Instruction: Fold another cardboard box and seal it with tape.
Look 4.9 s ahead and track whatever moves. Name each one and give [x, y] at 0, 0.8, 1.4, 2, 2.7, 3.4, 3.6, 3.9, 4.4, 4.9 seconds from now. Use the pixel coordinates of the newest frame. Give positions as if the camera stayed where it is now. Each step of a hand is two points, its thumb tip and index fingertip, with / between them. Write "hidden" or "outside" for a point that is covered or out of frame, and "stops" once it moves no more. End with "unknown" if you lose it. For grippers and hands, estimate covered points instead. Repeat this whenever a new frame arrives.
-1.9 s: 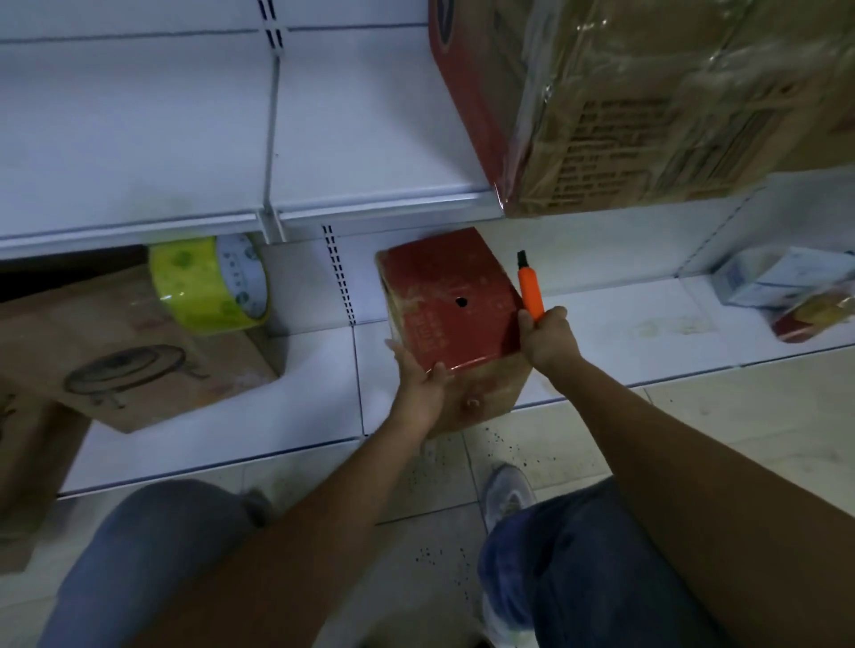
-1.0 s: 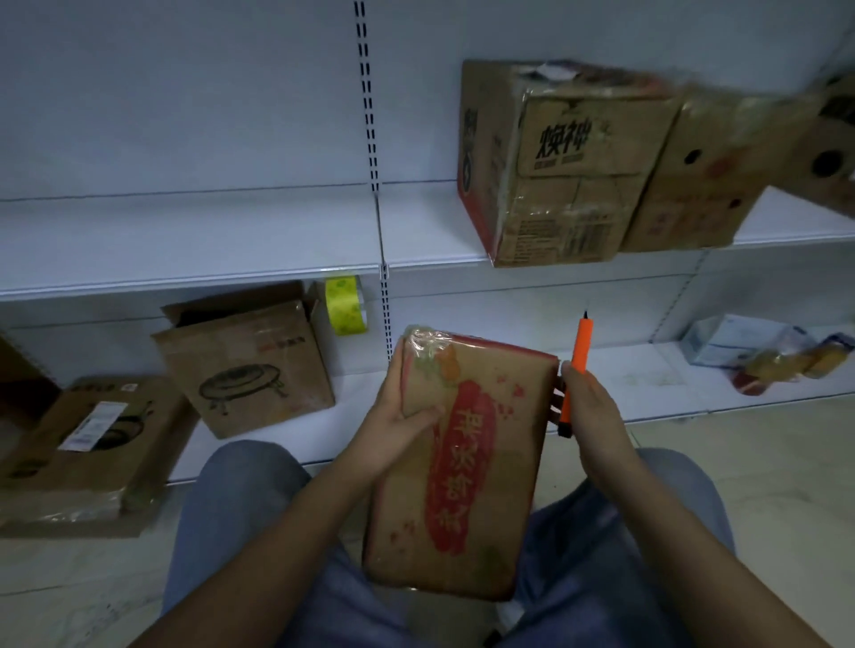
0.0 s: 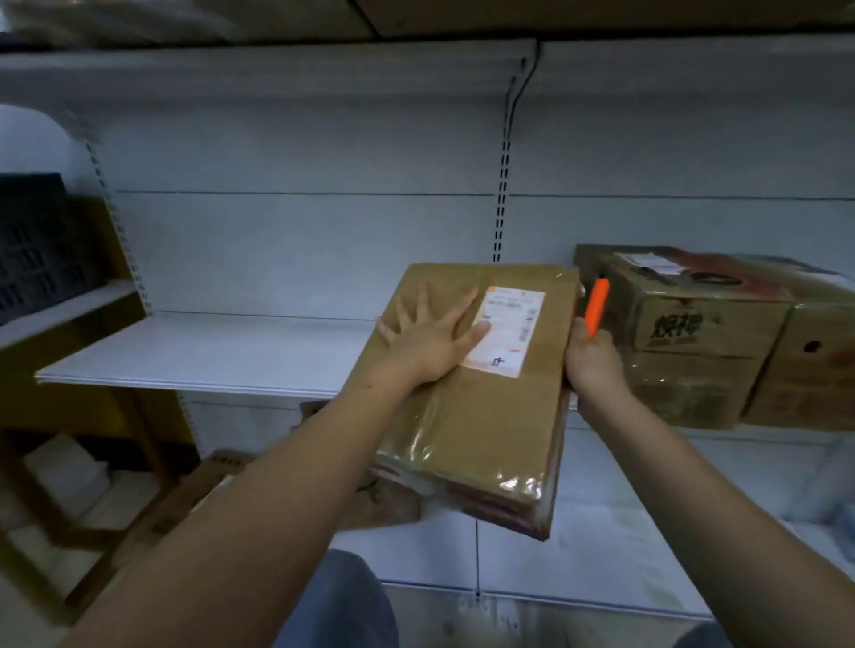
red and brown cardboard fruit box: [468, 394] [444, 337] [380, 313] stops
orange utility knife: [594, 310] [568, 277] [567, 388] [557, 379] stops
yellow roll of clear tape: [463, 433] [463, 433] [463, 433] [464, 441] [475, 423] [430, 363] [352, 330] [252, 298] [264, 297] [306, 314]
left hand: [486, 325]/[472, 290] [405, 327]/[391, 290] [404, 420]/[399, 419] [471, 408]/[469, 414] [466, 389]/[483, 391] [457, 347]/[434, 303] [375, 342]/[377, 301] [281, 302]/[276, 285] [285, 302]/[290, 286] [325, 307]/[340, 292]
right hand: [581, 318]/[580, 336] [557, 289]/[563, 306] [503, 387]/[521, 350] [480, 370]/[483, 354] [450, 372]/[461, 396] [465, 320]/[471, 332] [488, 278]/[489, 288] [499, 283]/[496, 290] [473, 303]/[469, 311] [503, 302]/[507, 313]

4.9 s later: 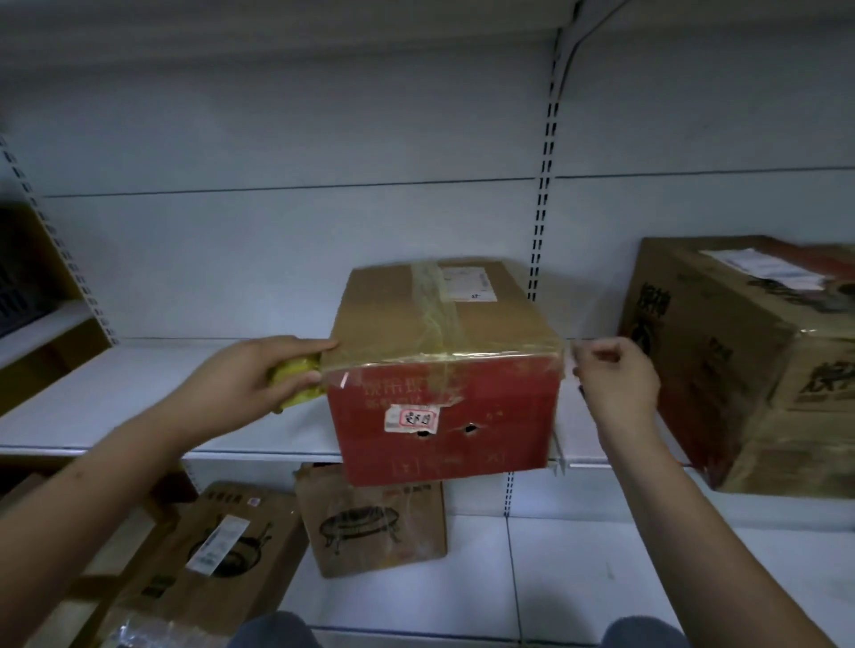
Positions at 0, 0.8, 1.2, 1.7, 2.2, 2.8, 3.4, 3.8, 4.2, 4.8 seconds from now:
red and brown cardboard fruit box: [441, 370] [514, 393] [529, 399] [523, 400] [531, 402] [527, 372] [522, 363] stops
orange utility knife: [656, 447] [656, 447] [656, 447] [656, 447] [651, 425] [680, 328] [729, 384] [726, 525] [515, 488] [334, 402]
yellow roll of clear tape: [297, 379] [441, 424] [462, 460] [446, 435] [460, 443] [601, 434] [570, 481] [550, 470] [417, 521] [291, 511]
left hand: [325, 370]/[344, 342] [476, 409]/[467, 366] [483, 420]/[483, 372] [469, 420]/[433, 414] [488, 446]/[475, 412] [621, 432]/[594, 399] [619, 435]/[599, 449] [598, 431]/[575, 450] [431, 465]/[428, 489] [301, 479]/[311, 472]
right hand: [572, 336]/[577, 351] [640, 290]/[625, 322] [493, 395]/[480, 349] [487, 397]/[468, 352] [664, 449]/[672, 428] [630, 384]/[690, 324] [736, 429]/[748, 386] [743, 577]/[746, 535] [528, 536]/[530, 478] [290, 435]/[303, 413]

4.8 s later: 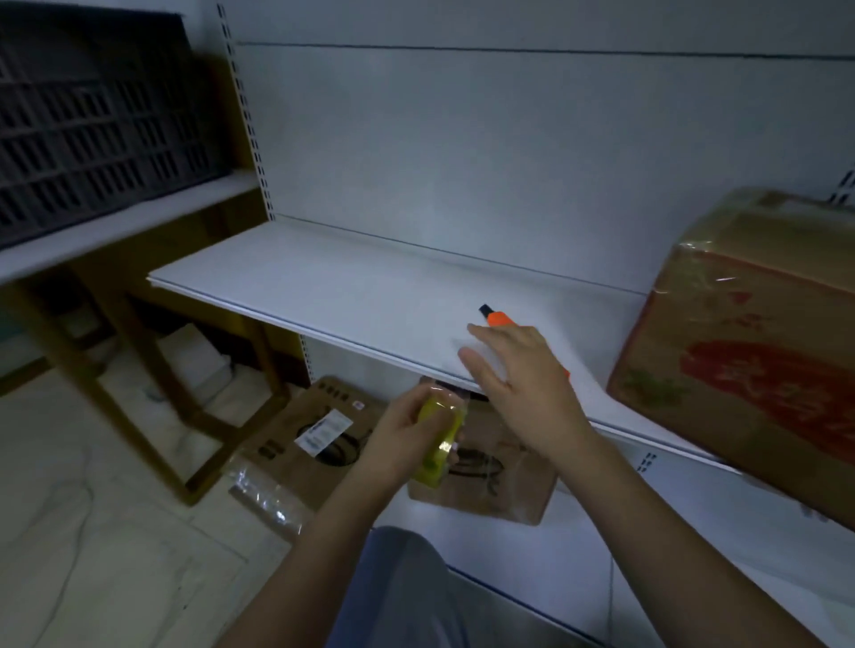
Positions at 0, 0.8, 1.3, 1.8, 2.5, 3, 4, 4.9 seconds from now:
orange utility knife: [508, 327] [525, 345] stops
yellow roll of clear tape: [438, 436] [448, 425] [451, 424] stops
left hand: [455, 404]/[466, 400] [465, 385]/[458, 386] [454, 370]/[457, 384] [442, 362]/[376, 379] outside outside [754, 236]/[775, 241] [742, 240]/[704, 202]
right hand: [460, 351]/[468, 331] [462, 363]/[457, 363] [458, 364]/[483, 308] [488, 357]/[480, 330] outside outside outside outside

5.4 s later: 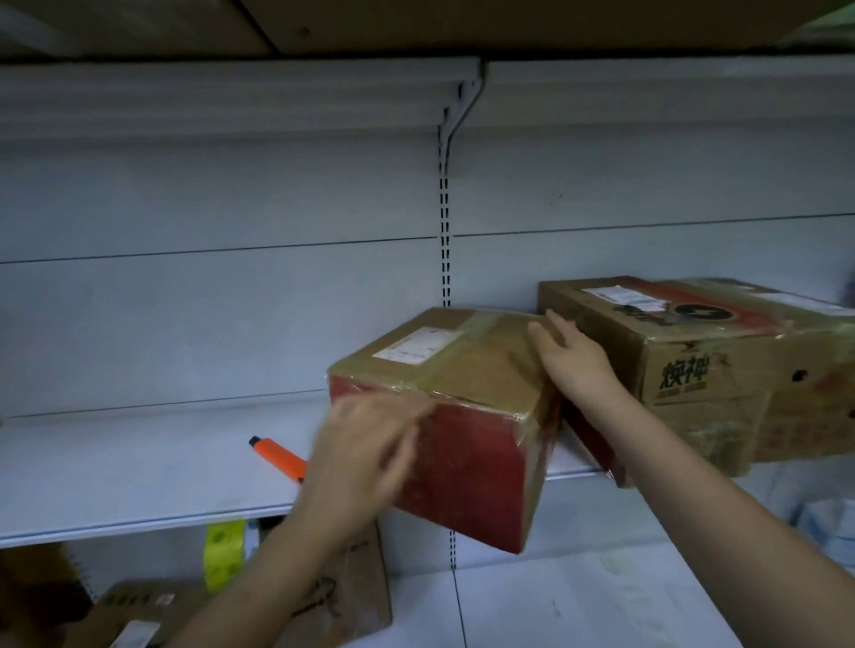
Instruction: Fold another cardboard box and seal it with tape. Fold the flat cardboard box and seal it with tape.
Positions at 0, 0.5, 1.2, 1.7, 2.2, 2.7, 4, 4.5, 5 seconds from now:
red and brown cardboard fruit box: [452, 417] [504, 409] [436, 405] stops
slim brown box with grill drawing and torn label: [334, 588] [334, 588] [334, 588] [334, 588] [335, 591] [363, 644] [371, 638] [373, 645] [366, 645]
left hand: [417, 429]/[432, 395] [471, 433]/[445, 368] [290, 500]/[304, 486] outside [220, 645]/[199, 646] outside/[240, 628] outside/[286, 599] outside/[315, 625] outside/[342, 627]
right hand: [529, 328]/[541, 305] [581, 392]/[573, 335] [470, 386]/[449, 353] [326, 603]/[302, 562] [325, 616]/[334, 607] outside outside/[428, 612] [436, 600]/[454, 567] [433, 594]/[448, 560]

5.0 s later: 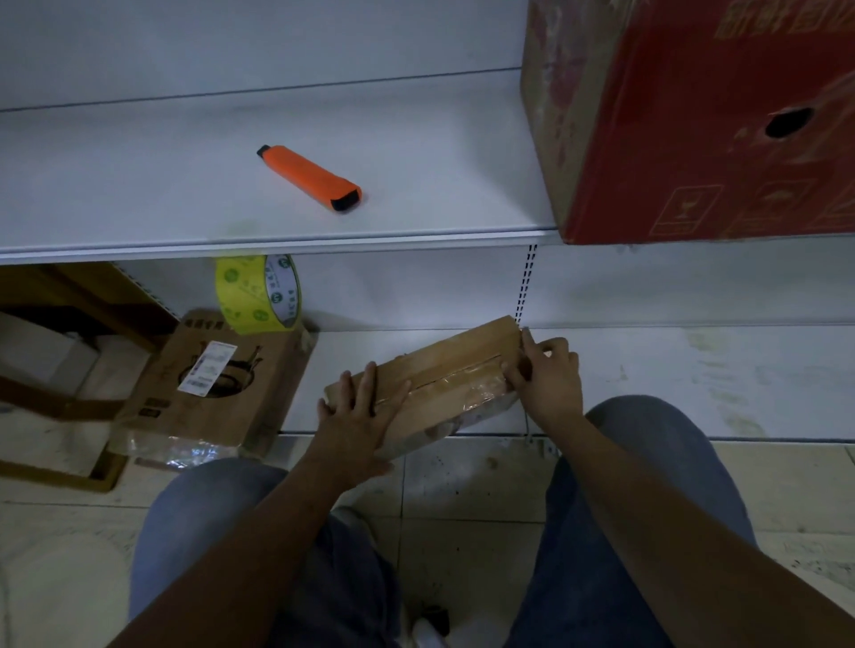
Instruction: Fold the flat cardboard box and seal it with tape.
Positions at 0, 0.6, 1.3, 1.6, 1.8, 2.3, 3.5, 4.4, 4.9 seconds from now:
yellow roll of clear tape: [258, 293] [258, 293] [258, 293] [258, 293] [258, 293] [258, 293] [258, 293] [253, 305] [242, 307]
slim brown box with grill drawing and torn label: [427, 387] [327, 431] outside outside outside [0, 149] outside [50, 85] [52, 91]
left hand: [405, 462]/[405, 378] [241, 523]/[256, 405] unknown
right hand: [508, 359]/[528, 327] [395, 475]/[369, 378] outside unknown

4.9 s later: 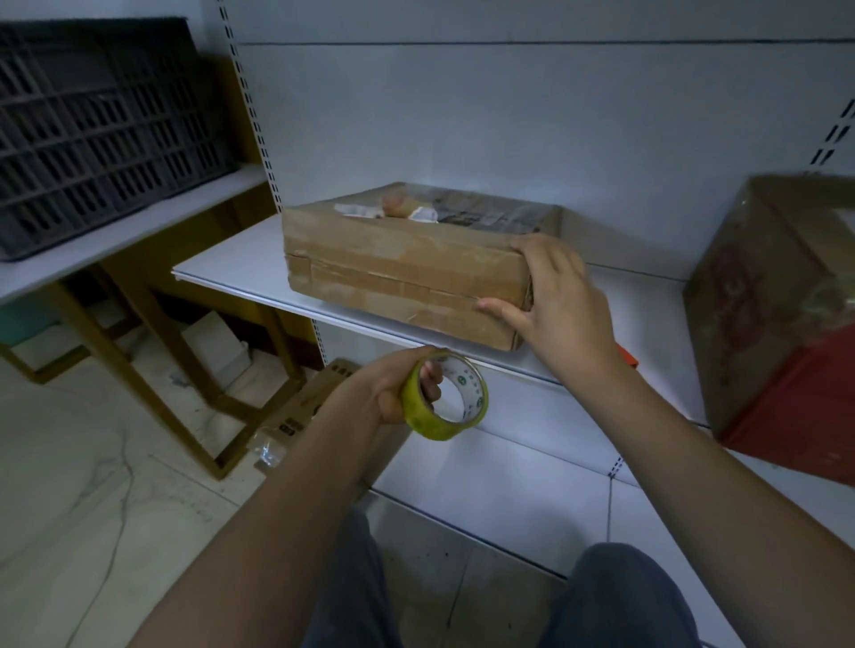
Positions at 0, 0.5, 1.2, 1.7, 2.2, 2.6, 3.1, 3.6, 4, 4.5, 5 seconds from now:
yellow roll of clear tape: [445, 395] [382, 454] [423, 429] [464, 404] [458, 422] [472, 377] [491, 381] [459, 369] [451, 371] [371, 345] [340, 338]
slim brown box with grill drawing and torn label: [421, 261] [414, 269] [430, 279] [430, 279] [430, 279] [430, 279] [430, 279] [430, 279] [423, 268] [417, 269] [413, 277]
left hand: [444, 354]/[441, 367] [381, 400]/[391, 405] [468, 395]/[468, 400] [507, 442]/[482, 376] [511, 464]/[491, 435] [523, 396]/[491, 376] [521, 416]/[472, 402] [480, 407]/[455, 390] [469, 413]/[441, 397] [395, 370]/[355, 360] [379, 346]/[327, 362]
right hand: [477, 299]/[511, 249] [460, 322]/[495, 272] [480, 375]/[482, 362] [545, 401]/[543, 399] [548, 408]/[549, 408] [560, 366]/[556, 366] [552, 340]/[550, 341] [522, 320]/[568, 276] [489, 343]/[489, 288] [488, 340]/[496, 294] [484, 340]/[485, 290]

